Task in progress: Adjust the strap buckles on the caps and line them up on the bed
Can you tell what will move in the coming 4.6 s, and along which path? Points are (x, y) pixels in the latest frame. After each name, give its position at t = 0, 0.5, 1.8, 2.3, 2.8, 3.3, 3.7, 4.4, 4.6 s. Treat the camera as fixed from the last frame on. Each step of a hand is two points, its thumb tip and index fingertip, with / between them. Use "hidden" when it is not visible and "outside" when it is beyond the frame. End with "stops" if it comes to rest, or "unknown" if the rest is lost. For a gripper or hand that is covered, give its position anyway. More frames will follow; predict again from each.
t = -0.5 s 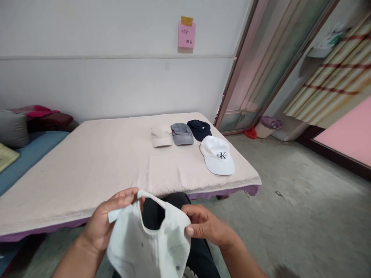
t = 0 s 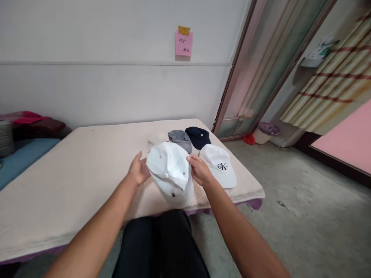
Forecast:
pale blue cap with small dark logo: (170, 173) (179, 177) (171, 180) (171, 180) (171, 180) (178, 178) (161, 196) (153, 217) (163, 230)
left hand: (146, 155)/(156, 157) (168, 180)/(166, 177) (78, 211)/(23, 177) (35, 237)/(3, 187) (141, 223)/(138, 237) (154, 238)/(152, 249) (132, 213)/(145, 219) (129, 225)/(133, 207) (143, 253)/(151, 230)

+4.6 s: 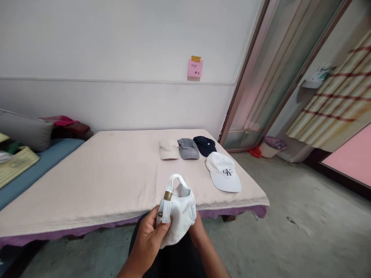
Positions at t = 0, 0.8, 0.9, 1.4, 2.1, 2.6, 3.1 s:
pale blue cap with small dark logo: (177, 215) (168, 270) (167, 272) (167, 271) (162, 275) (151, 259) (161, 247)
left hand: (169, 216)/(173, 204) (166, 233)/(165, 240) (166, 234)/(165, 242) (167, 237)/(173, 238) (148, 233)/(151, 228) (134, 205)/(142, 202) (130, 217)/(144, 210)
right hand: (185, 206)/(185, 206) (176, 239)/(167, 231) (175, 236)/(168, 232) (179, 223)/(174, 224) (179, 211)/(181, 219) (182, 241)/(171, 239) (189, 206)/(181, 204)

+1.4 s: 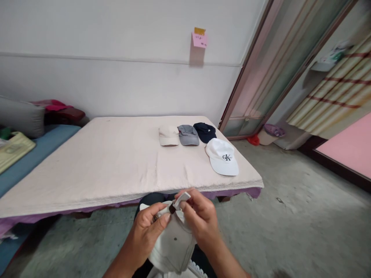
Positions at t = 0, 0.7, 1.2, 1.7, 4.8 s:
pale blue cap with small dark logo: (171, 241) (166, 244) (155, 232) (164, 222) (111, 168)
white CK cap: (223, 157) (223, 157) (223, 157) (223, 157) (213, 155)
left hand: (171, 213)/(176, 214) (152, 210)/(155, 206) (137, 187)/(144, 184) (133, 197)/(147, 191) (154, 200)/(154, 199)
right hand: (182, 201)/(177, 202) (181, 191)/(183, 198) (185, 216)/(173, 215) (191, 186)/(183, 185) (218, 171)/(220, 175)

